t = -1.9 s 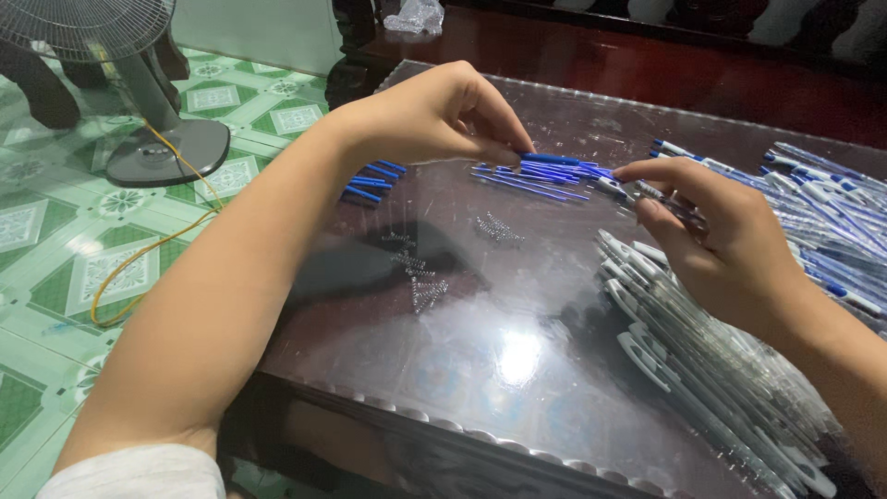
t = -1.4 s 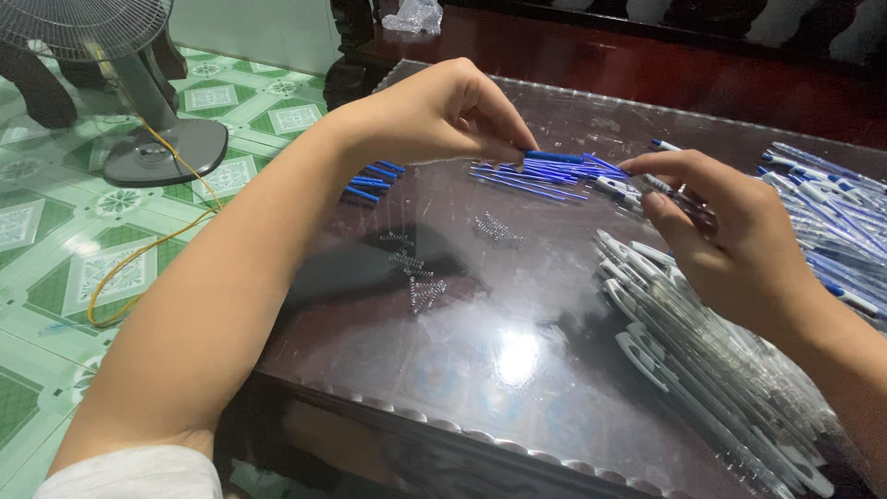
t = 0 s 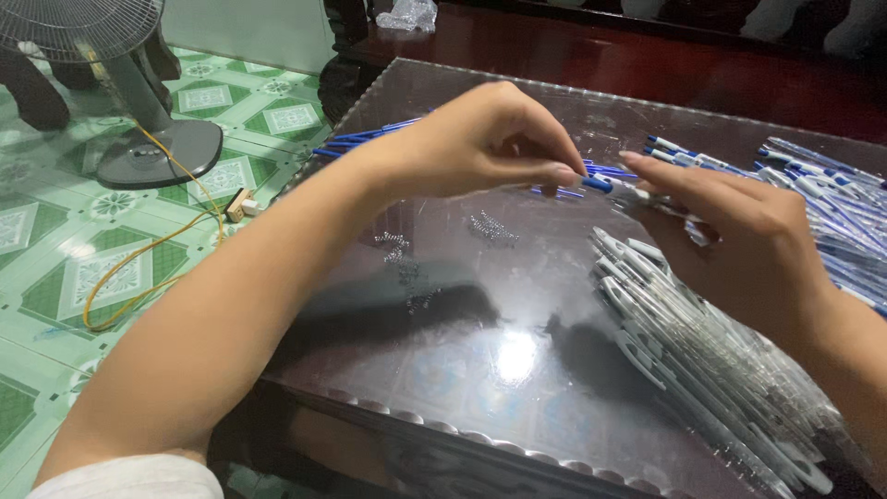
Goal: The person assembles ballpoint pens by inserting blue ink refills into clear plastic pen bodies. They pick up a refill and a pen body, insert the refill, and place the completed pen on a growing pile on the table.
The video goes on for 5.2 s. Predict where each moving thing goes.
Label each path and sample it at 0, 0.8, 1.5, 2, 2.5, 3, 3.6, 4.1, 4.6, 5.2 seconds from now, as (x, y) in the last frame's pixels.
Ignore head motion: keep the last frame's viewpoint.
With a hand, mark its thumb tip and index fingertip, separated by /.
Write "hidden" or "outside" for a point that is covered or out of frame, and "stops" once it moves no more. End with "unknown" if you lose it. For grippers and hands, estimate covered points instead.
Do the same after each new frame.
clear pen body with white clip: (668, 208) (660, 214) (677, 212) (782, 174) hidden hidden hidden hidden hidden hidden
clear pen body with white clip: hidden hidden hidden hidden hidden (793, 367) (770, 317) (765, 271) (733, 272) (570, 325)
left hand: (579, 188)/(584, 189) (598, 213)/(566, 199) (617, 185)/(574, 231) (499, 150)/(464, 154) (479, 183)/(465, 178) (477, 186)/(461, 178) (485, 215)/(475, 209) (491, 203)/(482, 200) (496, 195)/(499, 187) (489, 200)/(494, 204)
right hand: (635, 212)/(627, 167) (636, 225)/(632, 171) (647, 201)/(638, 197) (748, 183)/(768, 169) (695, 253)/(757, 271) (737, 340)/(773, 337) (725, 245)/(753, 272) (709, 202)/(716, 230) (660, 223)/(667, 249) (526, 347)/(549, 324)

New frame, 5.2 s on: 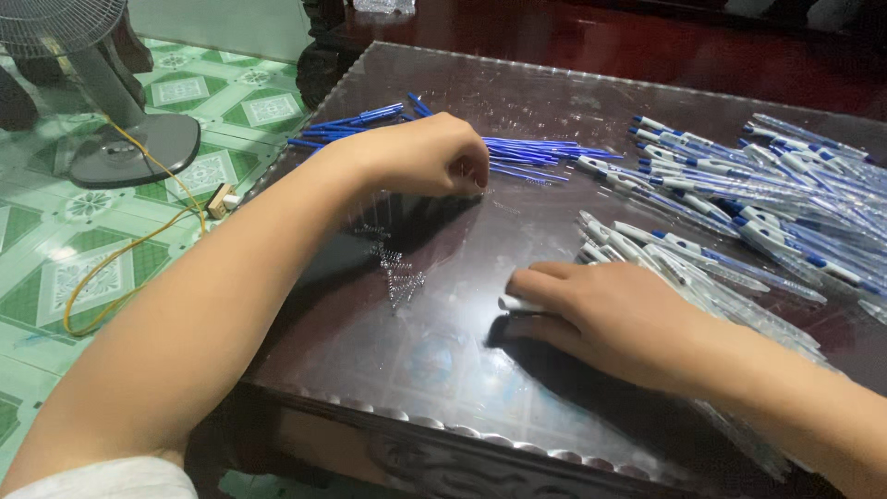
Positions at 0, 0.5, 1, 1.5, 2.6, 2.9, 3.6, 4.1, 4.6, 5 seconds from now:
clear pen body with white clip: (554, 310) (555, 313) (637, 220) (641, 209) (659, 193) (660, 188) (679, 167) (675, 173) (626, 196) hidden
thin blue ink refill: hidden hidden hidden hidden hidden (530, 150) (579, 113) (574, 134) hidden hidden
small metal spring: hidden hidden (580, 222) (594, 182) hidden hidden hidden hidden hidden hidden
left hand: (471, 187)/(476, 191) (478, 187)/(473, 179) (582, 228)/(570, 228) (591, 184)/(594, 181) (468, 145)/(475, 157) (459, 136)/(469, 143) (517, 91)/(507, 100) (489, 82)/(504, 112) (587, 148)/(552, 155) (424, 130)/(436, 119)
right hand: (511, 334)/(533, 310) (522, 328)/(554, 309) (581, 230)/(593, 218) (601, 212)/(597, 196) (621, 189)/(639, 202) (624, 188)/(646, 203) (643, 169)/(673, 187) (641, 181)/(671, 178) (608, 209)/(583, 163) (618, 196)/(585, 166)

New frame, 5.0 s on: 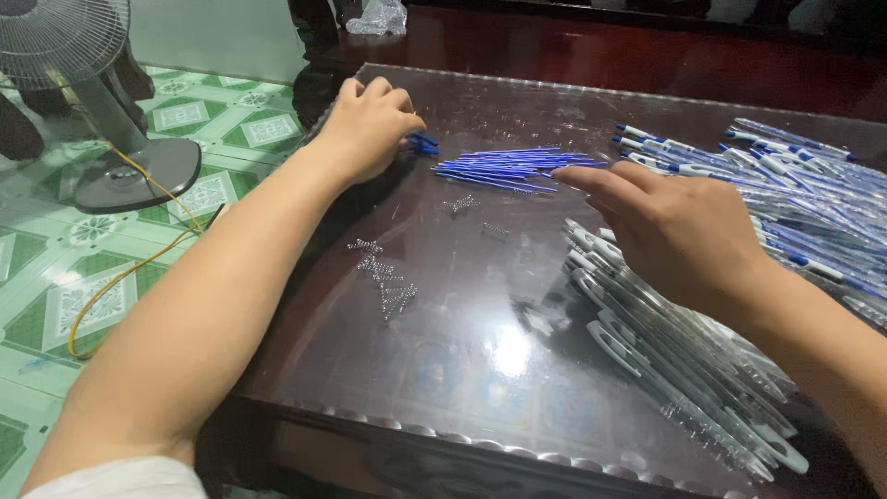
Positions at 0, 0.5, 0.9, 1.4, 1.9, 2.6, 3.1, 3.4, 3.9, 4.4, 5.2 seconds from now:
short blue plastic pen plunger: hidden (428, 142) (469, 133) (528, 154) (549, 163) (548, 154) (553, 162) (564, 174) (556, 186) hidden hidden
left hand: (414, 144)/(426, 132) (399, 137)/(409, 146) (447, 129)/(454, 132) (516, 146)/(511, 147) (527, 165)/(528, 160) (528, 160)/(531, 155) (531, 161)/(530, 158) (552, 173)/(552, 166) (552, 196)/(529, 186) (560, 224)/(548, 180) (490, 179)/(456, 174)
right hand: (597, 200)/(564, 173) (600, 202)/(567, 172) (606, 196)/(575, 168) (612, 190)/(578, 160) (610, 190)/(578, 161) (608, 189)/(577, 162) (618, 185)/(581, 168) (608, 194)/(582, 158) (596, 220)/(576, 182) (605, 213)/(574, 175) (618, 258)/(660, 257)

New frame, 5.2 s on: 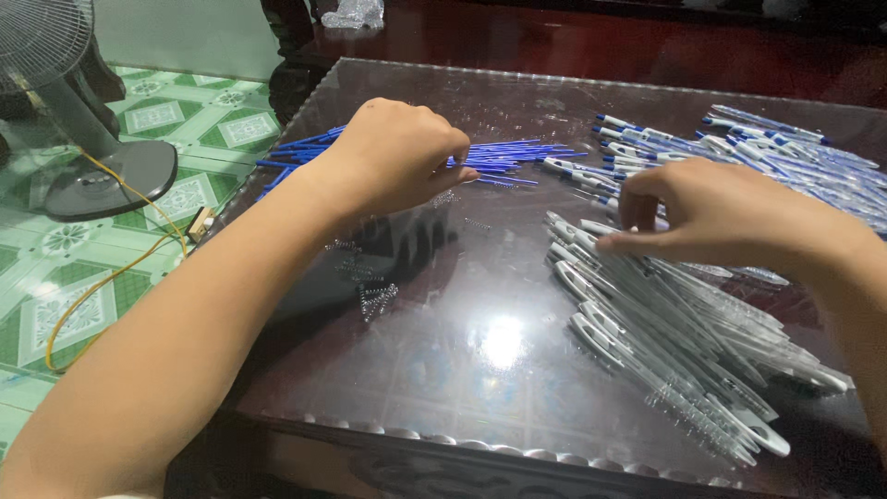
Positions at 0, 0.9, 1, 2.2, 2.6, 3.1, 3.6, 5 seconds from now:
clear pen body with white clip: (665, 298) (661, 304) (662, 301) (633, 193) (636, 190) (635, 200) (653, 178) (613, 210)
thin blue ink refill: hidden hidden hidden hidden (494, 145) (494, 144) (546, 130) hidden
left hand: (468, 173)/(433, 169) (471, 226)/(473, 221) (472, 220)/(473, 217) (514, 156)/(512, 148) (437, 153)/(435, 170) (434, 132)/(438, 137) (494, 135)/(510, 131) (541, 192)/(539, 161)
right hand: (598, 248)/(640, 246) (609, 259)/(616, 255) (609, 262)/(609, 253) (582, 196)/(565, 153) (594, 173)/(583, 150) (587, 187)/(577, 166) (597, 174)/(603, 137) (560, 213)/(546, 194)

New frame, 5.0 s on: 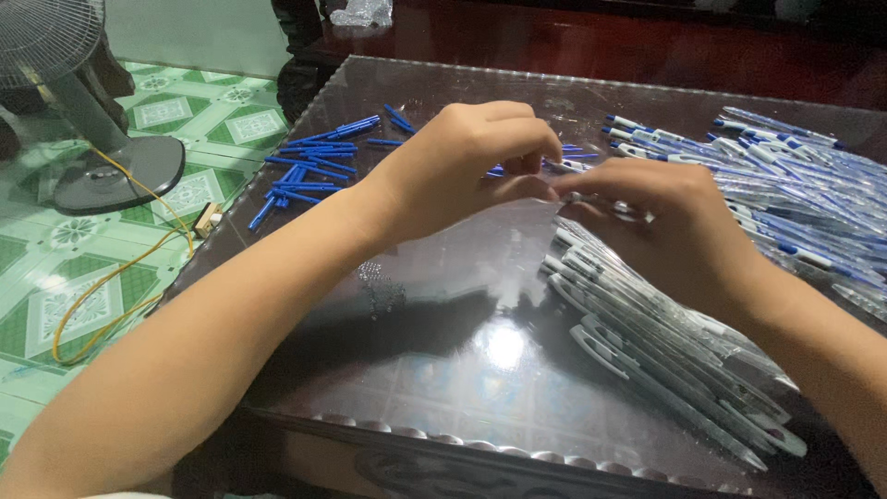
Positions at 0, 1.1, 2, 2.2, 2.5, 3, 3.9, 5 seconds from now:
clear pen body with white clip: (621, 211) (623, 211) (635, 190) (636, 190) (628, 199) (617, 194) (592, 213) (709, 168)
thin blue ink refill: hidden (543, 194) (562, 165) (562, 166) hidden hidden hidden hidden
short blue plastic pen plunger: (385, 141) (404, 142) (513, 155) (519, 158) (542, 170) (554, 165) hidden hidden
left hand: (548, 192)/(546, 160) (371, 131)/(387, 128) (432, 146)/(487, 148) (435, 149)/(492, 147) (472, 159)/(506, 157) (501, 173)/(518, 169) (548, 206)/(509, 192) (455, 169)/(447, 168)
right hand: (566, 213)/(552, 193) (576, 205)/(568, 195) (597, 172)/(588, 169) (599, 171)/(586, 171) (597, 175)/(581, 177) (587, 196)/(581, 171) (578, 219)/(559, 183) (676, 187)/(684, 160)

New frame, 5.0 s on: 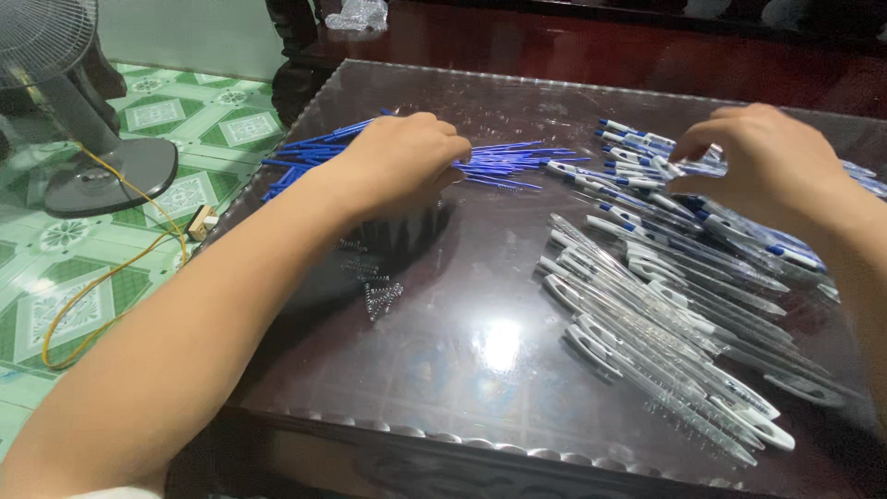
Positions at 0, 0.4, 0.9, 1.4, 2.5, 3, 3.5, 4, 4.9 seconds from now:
clear pen body with white clip: hidden (695, 296) (688, 291) (686, 290) (639, 217) (638, 205) (647, 194) (640, 198) (633, 206)
thin blue ink refill: hidden (473, 192) (473, 192) (473, 192) (473, 192) (473, 192) (473, 192) (481, 198) (546, 116)
small metal spring: hidden hidden hidden (520, 266) (572, 215) hidden hidden hidden hidden
left hand: (452, 171)/(444, 170) (441, 189)/(440, 187) (486, 236)/(478, 205) (512, 264)/(505, 257) (568, 218)/(570, 218) (568, 210)/(587, 189) (485, 170)/(482, 165) (476, 197)/(476, 191) (544, 104)/(538, 57)
right hand: (668, 191)/(675, 164) (633, 261)/(656, 254) (630, 267)/(642, 263) (637, 272)/(641, 267) (589, 236)/(572, 228) (584, 225)/(569, 195) (595, 196)/(572, 172) (594, 191)/(570, 165) (588, 190)/(570, 173)

